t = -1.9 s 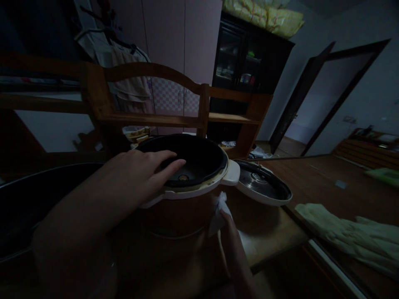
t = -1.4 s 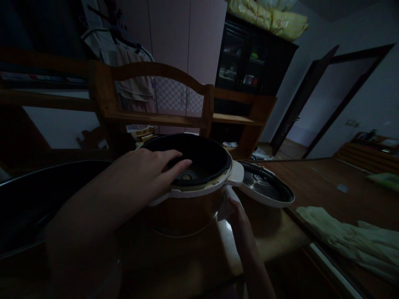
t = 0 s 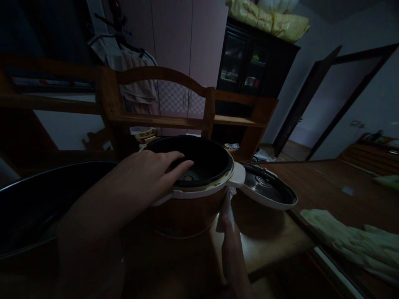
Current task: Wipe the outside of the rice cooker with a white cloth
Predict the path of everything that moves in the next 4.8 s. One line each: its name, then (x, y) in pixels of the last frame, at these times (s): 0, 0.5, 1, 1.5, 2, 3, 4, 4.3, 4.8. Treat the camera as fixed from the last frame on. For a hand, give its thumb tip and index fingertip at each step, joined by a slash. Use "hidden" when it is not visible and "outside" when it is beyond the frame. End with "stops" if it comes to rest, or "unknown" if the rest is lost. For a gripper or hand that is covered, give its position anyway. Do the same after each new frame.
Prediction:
white cloth: (228, 208) (224, 213) (223, 216) (224, 214) (225, 211) (223, 213) (226, 210) (228, 206) (220, 212)
right hand: (226, 208)/(230, 191) (221, 215)/(223, 197) (220, 219)/(221, 202) (214, 222)/(223, 203) (221, 215)/(225, 199) (216, 223)/(228, 201) (228, 217)/(221, 203) (228, 217)/(227, 195) (213, 225)/(222, 199)

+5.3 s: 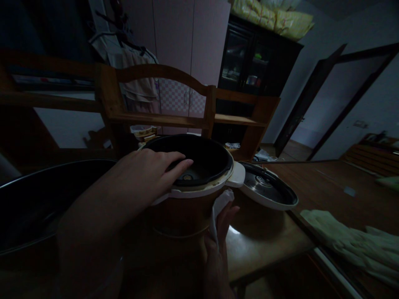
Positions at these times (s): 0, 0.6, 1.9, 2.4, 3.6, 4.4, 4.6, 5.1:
white cloth: (218, 208) (214, 211) (251, 231) (249, 234) (242, 215) (233, 196) (226, 205) (200, 218)
right hand: (209, 230)/(235, 210) (199, 228)/(225, 206) (248, 233)/(250, 219) (242, 236)/(241, 232) (246, 220)/(240, 210) (221, 211)/(230, 193) (219, 214)/(228, 194) (178, 249)/(191, 221)

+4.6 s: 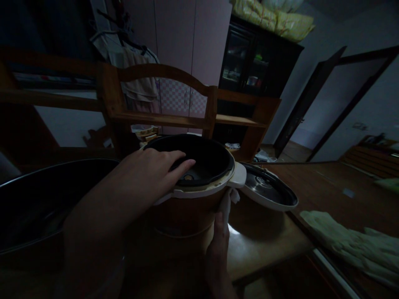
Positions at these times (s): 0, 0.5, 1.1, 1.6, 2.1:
white cloth: (228, 205) (201, 218) (151, 237) (179, 251) (169, 247)
left hand: (172, 169)/(191, 161) (172, 169)/(191, 161) (170, 170)/(191, 161) (178, 168)/(189, 160) (182, 167)/(188, 161)
right hand: (220, 214)/(229, 194) (179, 249)/(192, 221) (160, 269)/(154, 231) (195, 275)/(179, 245) (182, 266)/(164, 243)

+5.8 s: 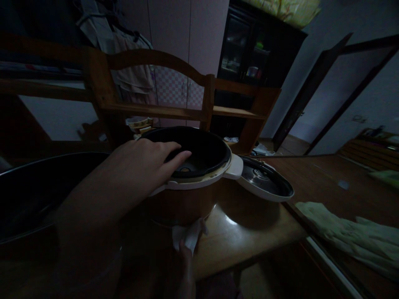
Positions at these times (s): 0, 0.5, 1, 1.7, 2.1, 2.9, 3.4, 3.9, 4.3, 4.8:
white cloth: hidden hidden (237, 203) (185, 221) (235, 199) (212, 205) (206, 215) (201, 223) (199, 226) (202, 235)
left hand: (167, 161)/(186, 153) (165, 161)/(187, 152) (175, 160)/(185, 152) (174, 160)/(185, 151) (178, 159)/(184, 152) (176, 158)/(183, 152) (179, 158)/(185, 152) (175, 158)/(184, 152) (178, 157)/(182, 152) (181, 157)/(183, 153)

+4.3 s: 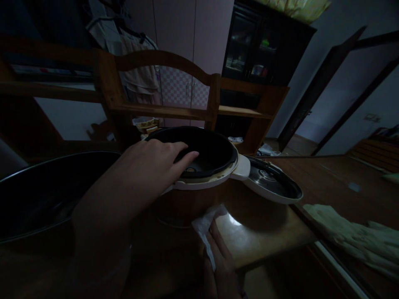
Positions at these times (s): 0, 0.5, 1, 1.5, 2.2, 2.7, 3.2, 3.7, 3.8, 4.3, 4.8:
white cloth: (205, 227) (208, 235) (226, 202) (174, 220) (192, 232) (241, 206) (224, 200) (200, 220) (200, 222) (206, 225) (243, 207)
right hand: (206, 258)/(205, 227) (211, 267)/(211, 241) (225, 215)/(226, 193) (167, 256)/(173, 214) (193, 264)/(191, 231) (245, 219)/(240, 200) (223, 223)/(218, 199) (193, 251)/(196, 220) (191, 253)/(194, 222) (203, 254)/(200, 228) (247, 212)/(237, 198)

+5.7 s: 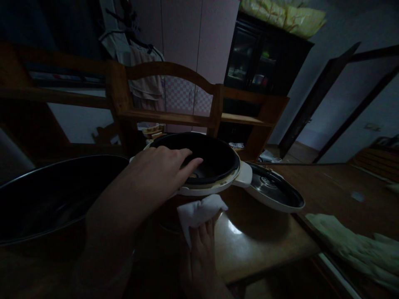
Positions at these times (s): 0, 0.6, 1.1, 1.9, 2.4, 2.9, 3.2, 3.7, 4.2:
white cloth: (198, 214) (162, 222) (158, 239) (199, 241) (260, 226) (230, 210) (231, 206) (213, 204) (171, 210)
right hand: (187, 244)/(183, 219) (171, 249)/(161, 220) (173, 271)/(163, 246) (226, 238)/(218, 242) (269, 236)/(268, 224) (231, 214)/(223, 196) (228, 216)/(229, 194) (192, 230)/(197, 201) (170, 243)/(167, 215)

